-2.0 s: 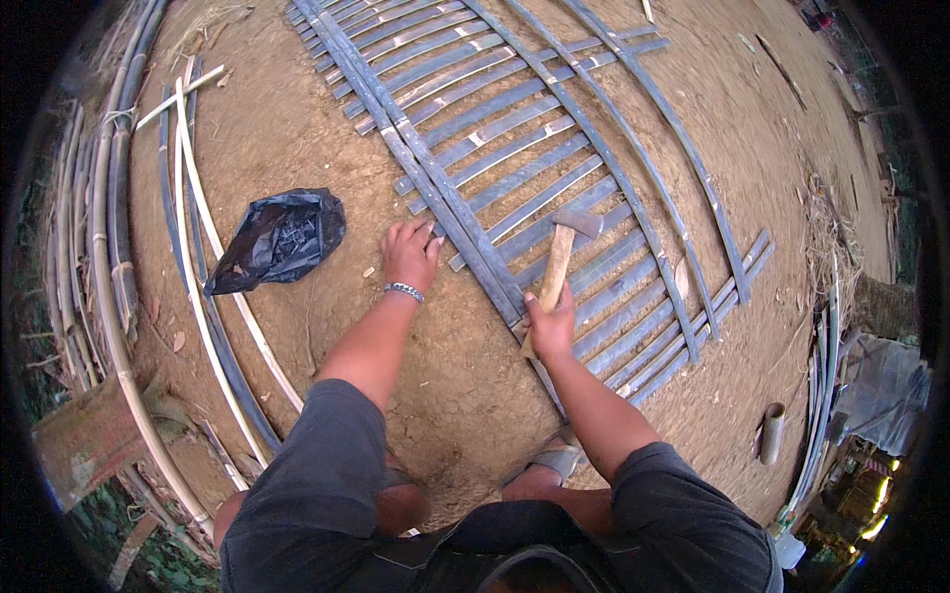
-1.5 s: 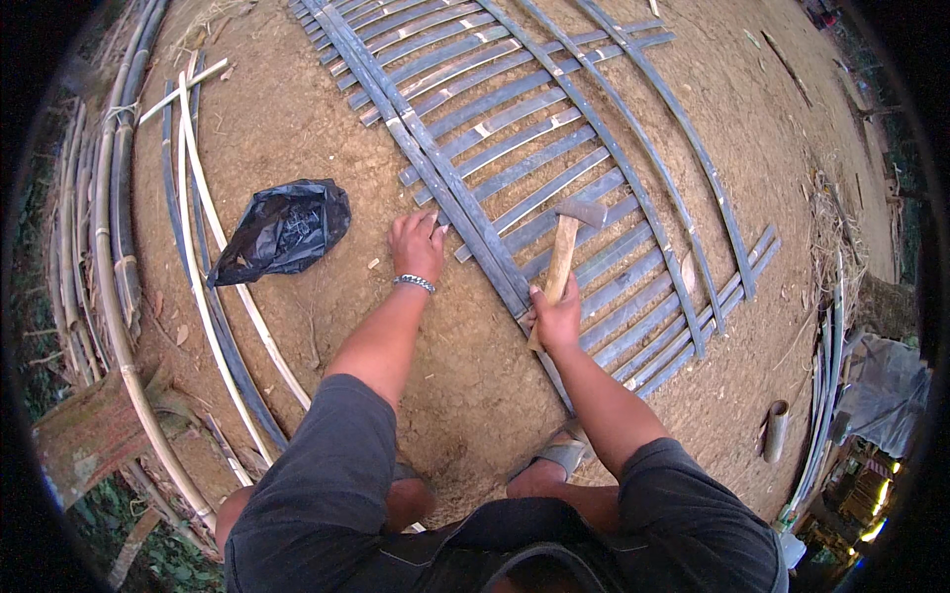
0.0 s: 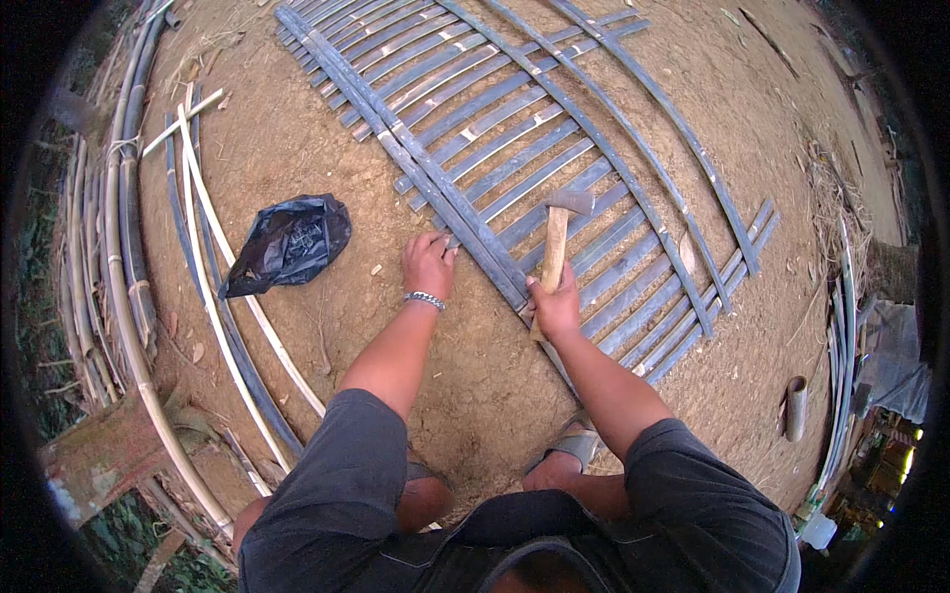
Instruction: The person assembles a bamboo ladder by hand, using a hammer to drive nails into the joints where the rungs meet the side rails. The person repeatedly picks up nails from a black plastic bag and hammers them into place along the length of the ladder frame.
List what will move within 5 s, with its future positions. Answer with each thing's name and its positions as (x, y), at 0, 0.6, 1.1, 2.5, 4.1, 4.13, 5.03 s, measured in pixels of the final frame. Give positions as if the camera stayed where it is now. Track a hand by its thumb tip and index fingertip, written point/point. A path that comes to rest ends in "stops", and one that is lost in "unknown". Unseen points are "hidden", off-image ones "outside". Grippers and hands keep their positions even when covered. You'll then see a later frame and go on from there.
hatchet-style hammer with wooden handle: (555, 243) (551, 242) (510, 223) (509, 204) (879, 398) (876, 419) (551, 204)
narrow gray bamboo slat with pale edge: (525, 185) (523, 188) (491, 201) (519, 182) (510, 177) stops
left hand: (452, 253)/(446, 240) (453, 251)/(443, 238) (451, 248)/(441, 236) (451, 259)/(446, 238) (482, 311)/(491, 234) (481, 311)/(490, 234) (311, 242)/(308, 241)
right hand: (530, 281)/(554, 258) (528, 281)/(551, 258) (502, 266)/(520, 238) (489, 239)/(506, 221) (850, 433)/(859, 419) (844, 452)/(854, 439) (554, 251)/(566, 227)

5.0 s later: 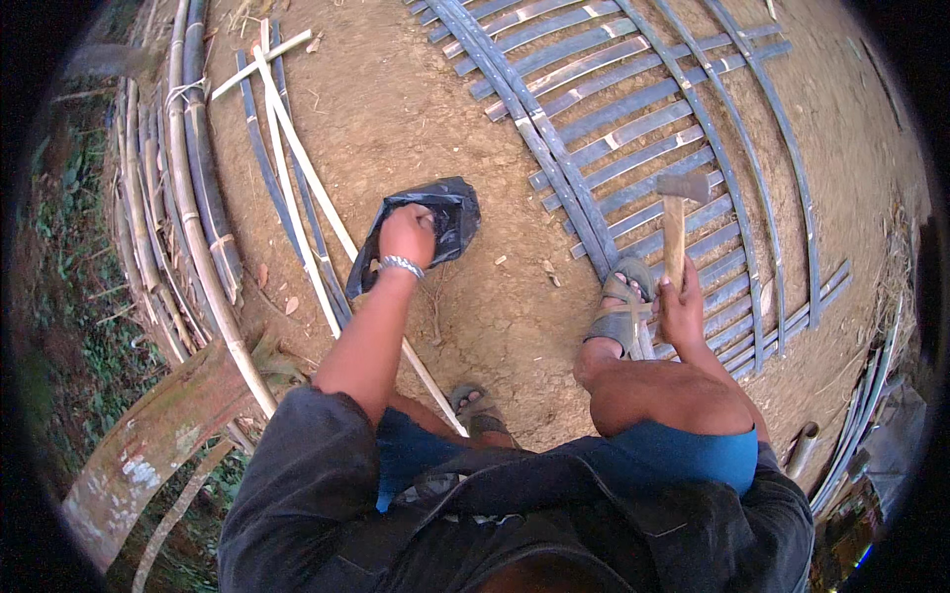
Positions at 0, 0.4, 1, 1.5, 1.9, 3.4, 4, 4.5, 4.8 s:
hatchet-style hammer with wooden handle: (674, 233) (688, 234) (664, 247) (662, 248) (660, 254) (642, 246) stops
small metal nail: hidden hidden hidden hidden (473, 237) (595, 215) (593, 217) (596, 214) hidden
left hand: (434, 219)/(430, 216) (449, 207)/(439, 203) (429, 222)/(426, 216) (423, 214)/(417, 211) (471, 239)/(465, 233) (593, 219)/(591, 216) (590, 222)/(587, 217) (590, 221)/(589, 215) (588, 155)/(580, 129)
right hand: (666, 280)/(681, 256) (672, 282)/(684, 257) (653, 293)/(666, 267) (651, 296)/(660, 269) (648, 298)/(662, 274) (664, 281)/(662, 252) (661, 277)/(653, 248) stops

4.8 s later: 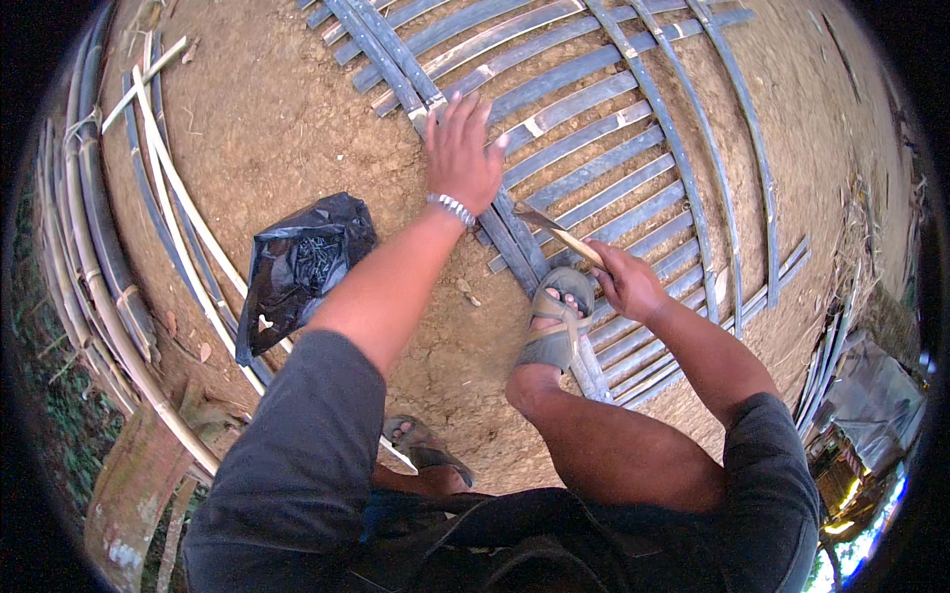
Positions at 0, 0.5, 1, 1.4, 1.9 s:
hatchet-style hammer with wooden handle: (568, 242) (577, 240) (589, 267) (606, 234) (605, 213)
left hand: (498, 146)/(486, 115) (509, 140)/(499, 98) unknown
right hand: (600, 275)/(589, 241) (602, 273)/(595, 243) (602, 279)/(594, 249) (610, 268)/(611, 238) (605, 267)/(611, 241)

